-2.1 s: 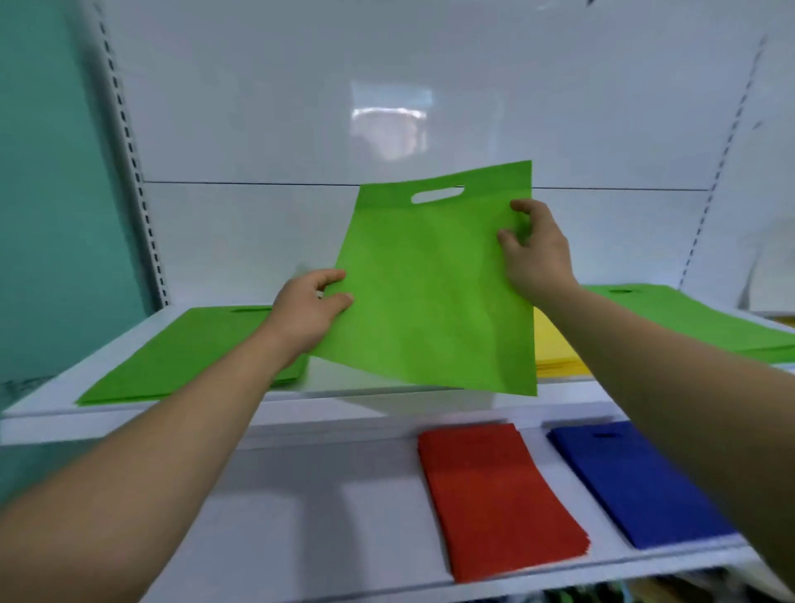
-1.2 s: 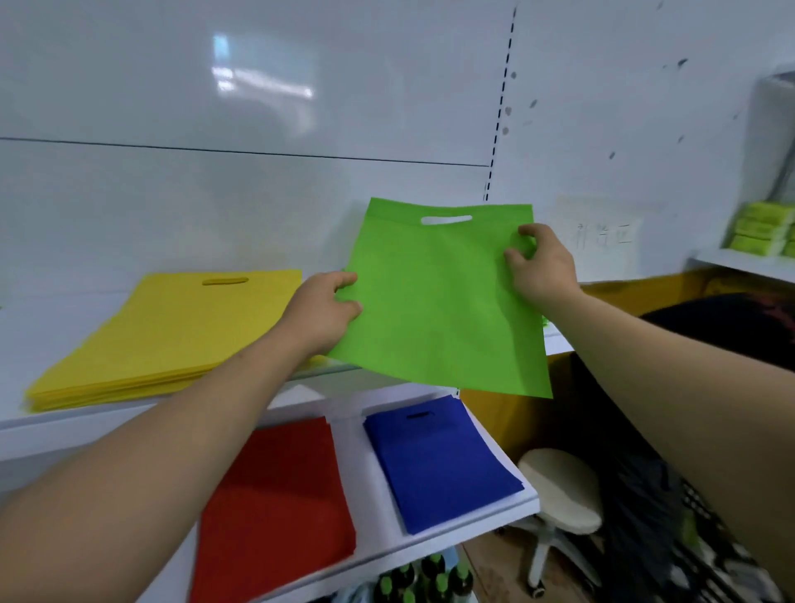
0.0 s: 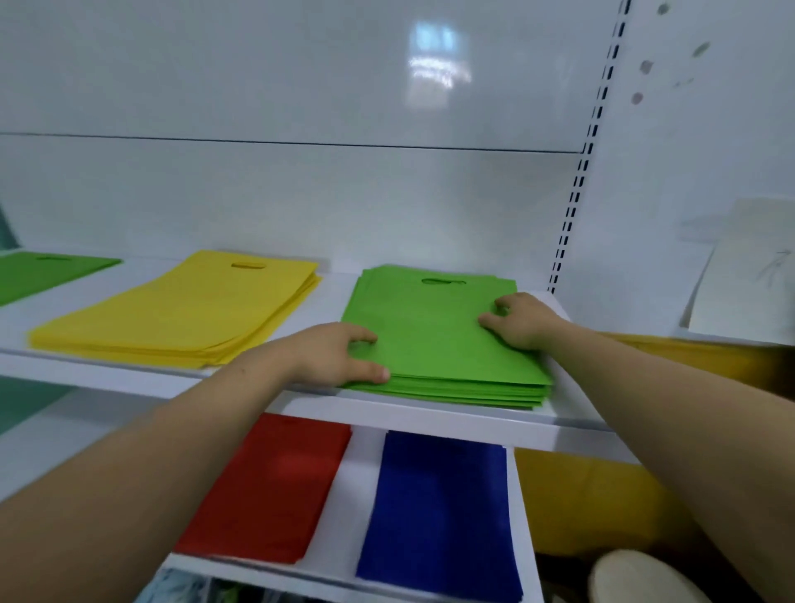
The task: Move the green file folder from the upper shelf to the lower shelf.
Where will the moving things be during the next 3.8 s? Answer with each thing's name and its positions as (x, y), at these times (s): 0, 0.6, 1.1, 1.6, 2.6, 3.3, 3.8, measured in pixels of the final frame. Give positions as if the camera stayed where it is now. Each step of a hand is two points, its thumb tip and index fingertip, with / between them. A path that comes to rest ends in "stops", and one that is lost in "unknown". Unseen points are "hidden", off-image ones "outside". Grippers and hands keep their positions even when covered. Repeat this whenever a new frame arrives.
green flat bag with handle cutout: (441, 326) (374, 311) stops
green flat bag with handle cutout: (37, 274) (37, 274) (37, 274) (37, 274) (9, 295) outside outside
left hand: (388, 375)/(376, 334) (173, 313)/(181, 272) outside outside outside outside outside
right hand: (478, 312)/(500, 300) (287, 247)/(323, 232) (60, 241)/(115, 223) (40, 221)/(85, 208) (38, 269)/(89, 260) (47, 248)/(64, 226) outside

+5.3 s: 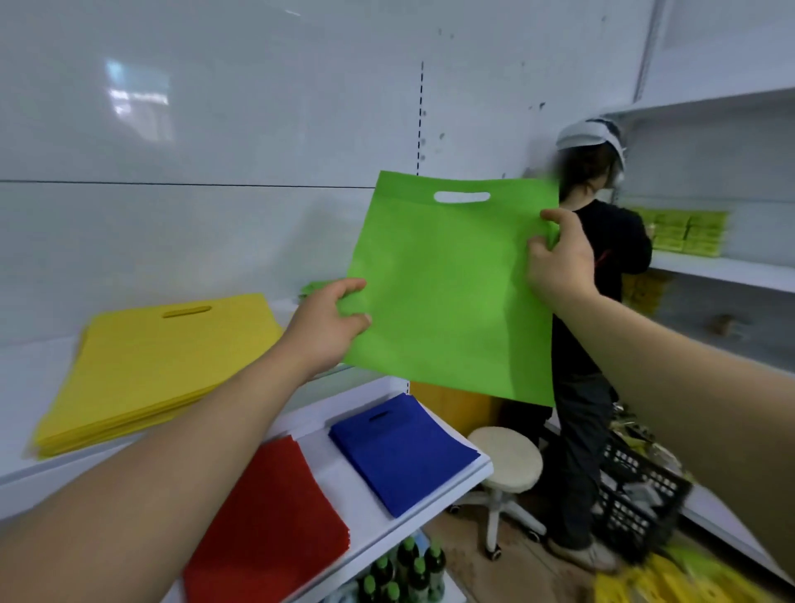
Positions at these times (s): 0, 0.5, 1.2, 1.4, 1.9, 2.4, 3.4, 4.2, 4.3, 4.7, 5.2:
green flat bag with handle cutout: (453, 286) (423, 267) (375, 310) (362, 320) (351, 319) (337, 306) stops
green flat bag with handle cutout: hidden hidden (399, 262) (399, 262) (399, 262) (399, 262) (399, 262) outside outside outside outside
left hand: (368, 316)/(364, 278) (364, 277)/(359, 251) (375, 317)/(349, 297) (396, 321)/(365, 308) (410, 332)/(374, 313) (319, 320)/(279, 300) outside outside outside outside outside
right hand: (539, 236)/(544, 213) (482, 223)/(486, 207) (417, 266)/(414, 259) (415, 291)/(411, 276) (411, 286)/(408, 279) (340, 264)/(338, 254) outside outside outside outside outside

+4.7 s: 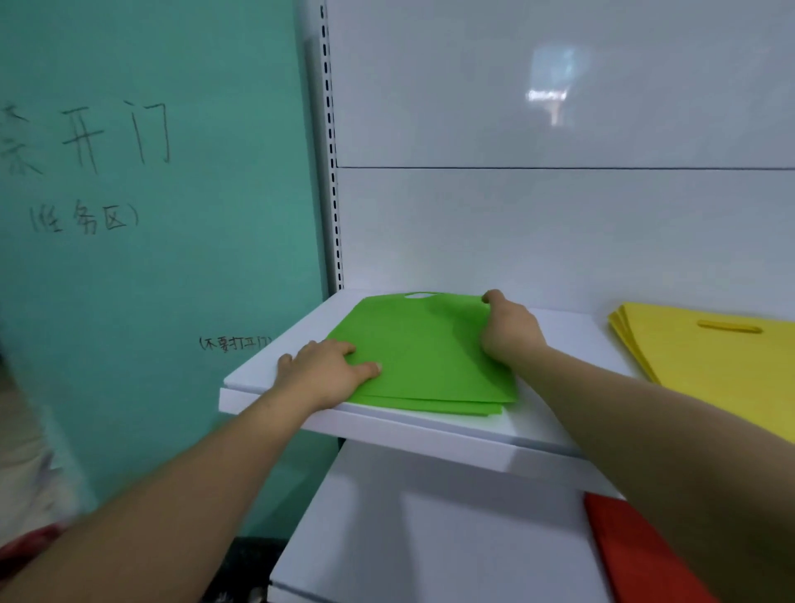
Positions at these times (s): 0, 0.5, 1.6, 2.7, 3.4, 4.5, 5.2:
green flat bag with handle cutout: (422, 348) (428, 296) outside outside outside outside outside
left hand: (381, 362)/(353, 342) (390, 355)/(352, 325) outside outside outside outside (513, 502)/(450, 434)
right hand: (497, 325)/(488, 298) (514, 268)/(508, 233) outside outside outside outside (563, 369)/(554, 328)

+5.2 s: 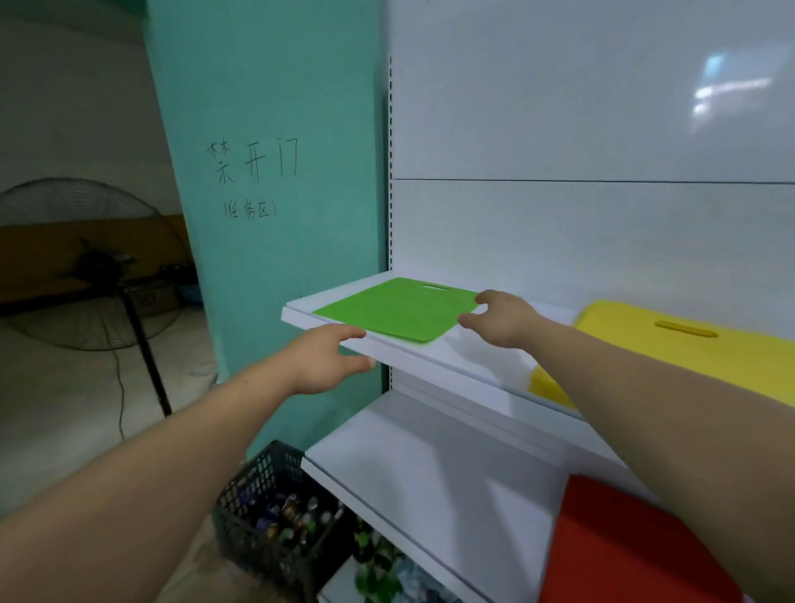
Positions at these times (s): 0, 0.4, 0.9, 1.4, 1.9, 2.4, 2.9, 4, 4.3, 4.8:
green flat bag with handle cutout: (400, 308) (399, 316) (419, 325) (434, 319) (429, 285) (422, 272) (558, 314) hidden outside outside
left hand: (374, 360)/(365, 329) (368, 324)/(362, 303) (370, 309)/(356, 297) (368, 305)/(360, 291) (357, 302)/(355, 277) (332, 277)/(333, 255) (409, 301)/(421, 270) outside outside outside
right hand: (458, 314)/(480, 295) (437, 299)/(457, 291) (448, 298)/(475, 300) (459, 296)/(467, 274) (458, 268)/(462, 247) (447, 246)/(459, 225) (616, 294)/(652, 265) unknown

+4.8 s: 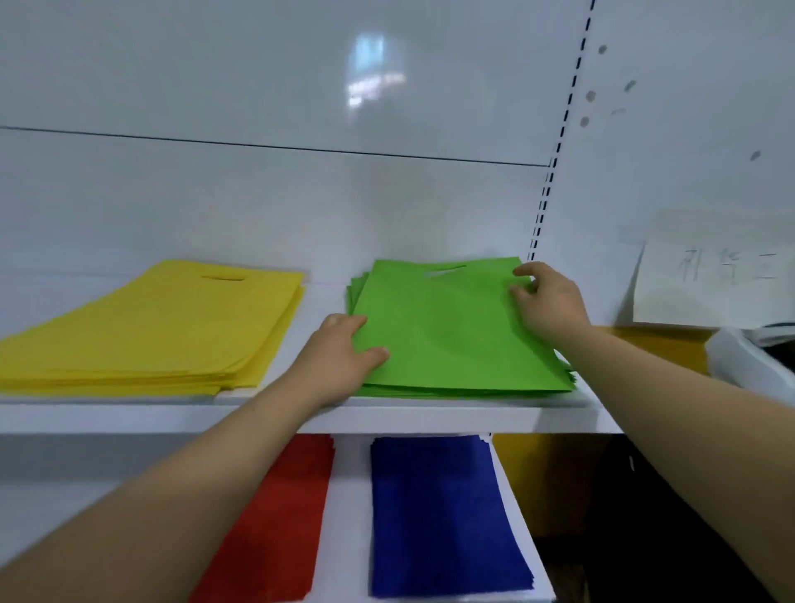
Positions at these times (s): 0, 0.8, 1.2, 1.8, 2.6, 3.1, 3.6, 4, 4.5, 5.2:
green flat bag with handle cutout: (453, 326) (454, 323) (449, 325) (446, 338) stops
left hand: (386, 347)/(360, 311) (407, 364)/(381, 339) (417, 371)/(380, 333) (432, 381)/(394, 331) (456, 389)/(398, 340) (447, 388)/(398, 339) (445, 389)/(396, 336) (450, 401)/(403, 336) (446, 385)/(396, 334) (446, 382)/(392, 334)
right hand: (512, 285)/(515, 271) (491, 325)/(498, 300) (474, 312)/(487, 297) (445, 290)/(458, 282) (436, 293)/(448, 280) (432, 288)/(455, 284) (432, 286)/(458, 286) (434, 288)/(460, 291) (430, 290)/(457, 293) (441, 286)/(463, 290)

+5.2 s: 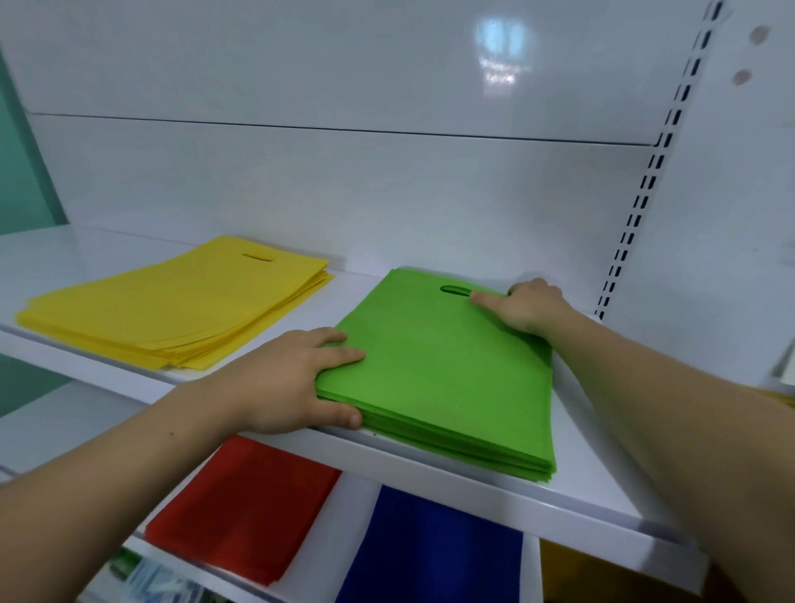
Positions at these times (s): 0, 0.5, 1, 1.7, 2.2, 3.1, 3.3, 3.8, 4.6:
green flat bag with handle cutout: (445, 361) (447, 364) (450, 365) (437, 363) (430, 364) (417, 357) stops
left hand: (360, 420)/(370, 342) (363, 417)/(383, 348) (365, 383)/(387, 335) (435, 313)/(429, 284) (431, 312)/(432, 289) (422, 285)/(418, 274) (423, 282)/(421, 275) (417, 278)/(421, 269) (423, 300)/(421, 277)
right hand: (470, 294)/(512, 303) (464, 309)/(494, 290) (459, 305)/(491, 284) (453, 340)/(482, 327) (418, 389)/(453, 351) (414, 478)/(438, 378) (418, 446)/(443, 378) (428, 451)/(439, 366) (424, 448)/(445, 365)

